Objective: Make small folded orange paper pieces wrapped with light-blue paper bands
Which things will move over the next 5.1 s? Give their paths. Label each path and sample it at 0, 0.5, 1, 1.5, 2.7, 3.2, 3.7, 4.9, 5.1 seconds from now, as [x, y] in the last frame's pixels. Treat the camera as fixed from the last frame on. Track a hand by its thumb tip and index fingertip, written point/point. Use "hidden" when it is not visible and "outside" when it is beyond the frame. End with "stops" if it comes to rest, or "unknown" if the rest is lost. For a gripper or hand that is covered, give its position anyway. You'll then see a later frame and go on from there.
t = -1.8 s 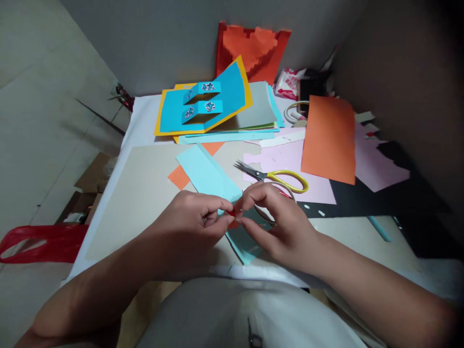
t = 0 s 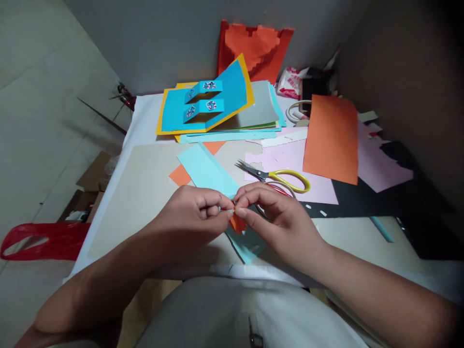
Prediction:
folded orange paper piece with light-blue band: [237, 221] [238, 219] [234, 214] [228, 202] [241, 221] [240, 219] [239, 221] [243, 225] [242, 228]
left hand: [227, 214]/[231, 218] [230, 212]/[233, 219] [226, 209]/[231, 214] [222, 202]/[224, 208] [236, 216]/[234, 221] [236, 213]/[235, 214] [233, 220]/[236, 221] [239, 220]/[236, 224] [240, 224]/[234, 227]
right hand: [238, 210]/[240, 216] [242, 210]/[241, 216] [240, 212]/[234, 209] [238, 224]/[226, 198] [243, 208]/[246, 219] [249, 210]/[244, 213] [244, 212]/[242, 219] [249, 213]/[245, 220] [247, 216]/[243, 222]

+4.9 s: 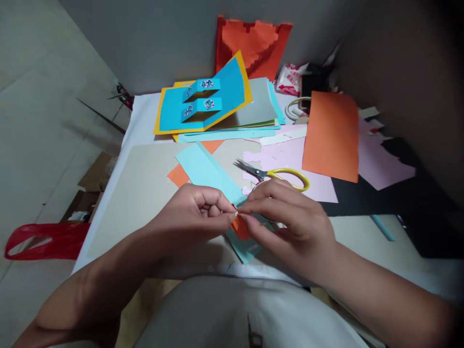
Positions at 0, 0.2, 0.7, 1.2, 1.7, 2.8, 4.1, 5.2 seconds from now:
folded orange paper piece with light-blue band: [240, 225] [239, 228] [241, 230] [250, 230] [251, 229] [241, 209] [237, 205] [236, 197]
left hand: [236, 220]/[234, 223] [237, 224]/[231, 227] [237, 225]/[231, 227] [240, 217]/[239, 222] [240, 218]/[237, 223] [235, 208]/[232, 194] [223, 210]/[224, 221] [226, 216]/[234, 225]
right hand: [247, 213]/[242, 220] [244, 216]/[240, 222] [246, 215]/[240, 226] [260, 191]/[254, 198] [251, 211]/[239, 210] [251, 206]/[254, 206] [243, 210]/[248, 210] [248, 206]/[249, 205]

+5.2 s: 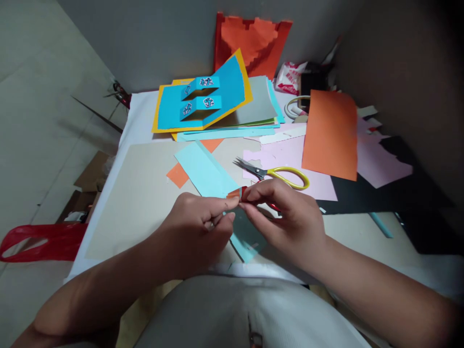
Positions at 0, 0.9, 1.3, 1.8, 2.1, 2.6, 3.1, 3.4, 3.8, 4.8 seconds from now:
folded orange paper piece with light-blue band: [236, 196] [235, 198] [233, 203] [229, 203] [236, 218] [238, 216] [241, 218] [236, 206] [238, 187] [227, 206]
left hand: [226, 215]/[235, 224] [232, 221]/[245, 221] [232, 207]/[231, 190] [235, 209]/[224, 227] [243, 212]/[231, 239] [244, 214]/[237, 240] [244, 225]/[238, 242] [245, 215]/[233, 232] [242, 204]/[238, 179] [241, 211]/[237, 215]
right hand: [249, 205]/[250, 204] [253, 201]/[264, 201] [255, 202]/[279, 203] [252, 199]/[275, 197] [254, 205]/[276, 203] [250, 203]/[266, 200] [250, 199]/[260, 193] [248, 195]/[249, 186] [250, 188]/[254, 176] [244, 214]/[242, 205]

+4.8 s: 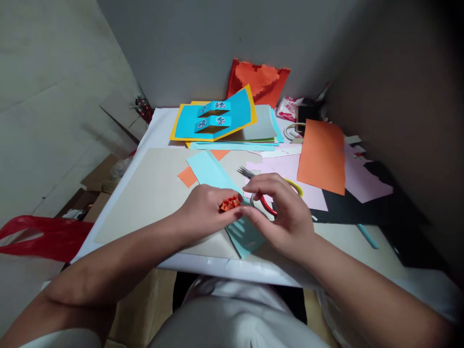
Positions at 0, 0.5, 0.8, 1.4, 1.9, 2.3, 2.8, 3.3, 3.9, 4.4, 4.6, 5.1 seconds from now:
folded orange paper piece with light-blue band: [231, 203] [230, 206] [230, 209] [239, 199] [239, 203] [238, 200] [238, 198] [235, 200] [234, 198] [238, 197] [238, 198] [235, 193]
left hand: [242, 207]/[238, 212] [235, 207]/[227, 210] [231, 211]/[226, 212] [244, 219]/[236, 224] [238, 206]/[243, 215] [242, 207]/[238, 212] [245, 210]/[238, 210] [241, 214]/[230, 213] [236, 206]/[236, 204] [241, 207]/[237, 207] [243, 208]/[236, 212] [239, 200]/[232, 209]
right hand: [246, 206]/[245, 195] [243, 209]/[238, 209] [238, 214]/[235, 215] [248, 191]/[255, 195] [249, 196]/[255, 196] [246, 201]/[253, 193] [244, 198]/[247, 196] [243, 201]/[247, 205] [249, 195]/[244, 192] [247, 196]/[245, 195] [250, 189]/[243, 185] [262, 191]/[267, 189]

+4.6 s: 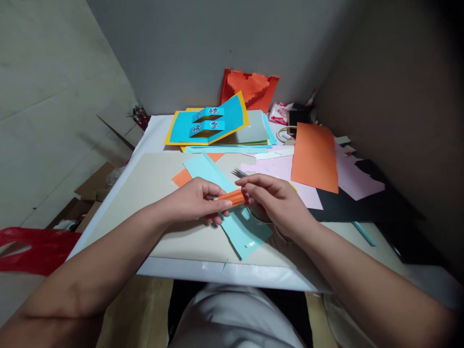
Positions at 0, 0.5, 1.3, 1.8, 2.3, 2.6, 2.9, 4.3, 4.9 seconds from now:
folded orange paper piece with light-blue band: [232, 198] [229, 193] [227, 183] [227, 182] [221, 178] [218, 177] [214, 177] [205, 193] [205, 193]
long light-blue paper sheet: [223, 186] [223, 186] [223, 186] [223, 186] [225, 202] [221, 196] [218, 194] [217, 193] [209, 181]
thin roll of tape: hidden [265, 206] [270, 177] [285, 167] [283, 172] stops
left hand: [238, 208]/[230, 213] [233, 200]/[227, 210] [230, 188]/[225, 199] [229, 187]/[225, 197] [226, 183]/[221, 191] [225, 183]/[219, 189] [220, 182]/[213, 189] [220, 201]/[225, 178] [223, 227]/[235, 188]
right hand: [244, 189]/[237, 186] [257, 192]/[261, 189] [277, 166]/[278, 163] [300, 157]/[294, 140] [246, 262]/[230, 228] [247, 234]/[236, 233] [244, 226]/[231, 234] [231, 219]/[231, 222] [232, 220]/[231, 223]

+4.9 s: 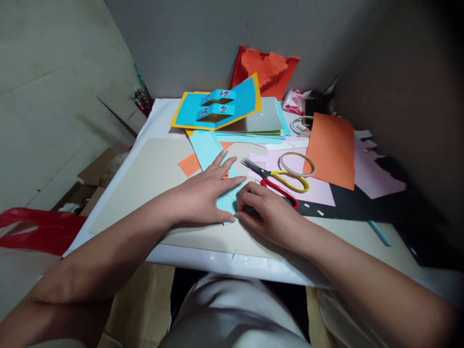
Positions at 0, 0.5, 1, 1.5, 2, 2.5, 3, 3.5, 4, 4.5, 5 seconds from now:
long light-blue paper sheet: [218, 170] [229, 172] [218, 174] [218, 179] [218, 178] [215, 178] [216, 178] [216, 178] [216, 177] [219, 177] [221, 178]
left hand: [231, 218]/[246, 179] [226, 187]/[232, 169] [226, 251]/[236, 231] [216, 256]/[230, 241] [212, 254]/[225, 238] [203, 254]/[219, 240] [201, 260]/[223, 245] [204, 260]/[224, 241] [207, 263]/[221, 243] [219, 265]/[227, 250] [217, 258]/[222, 245]
right hand: [242, 212]/[241, 215] [241, 213]/[240, 217] [242, 220]/[244, 224] [240, 219]/[246, 225] [233, 221]/[235, 226] [233, 227]/[234, 231] stops

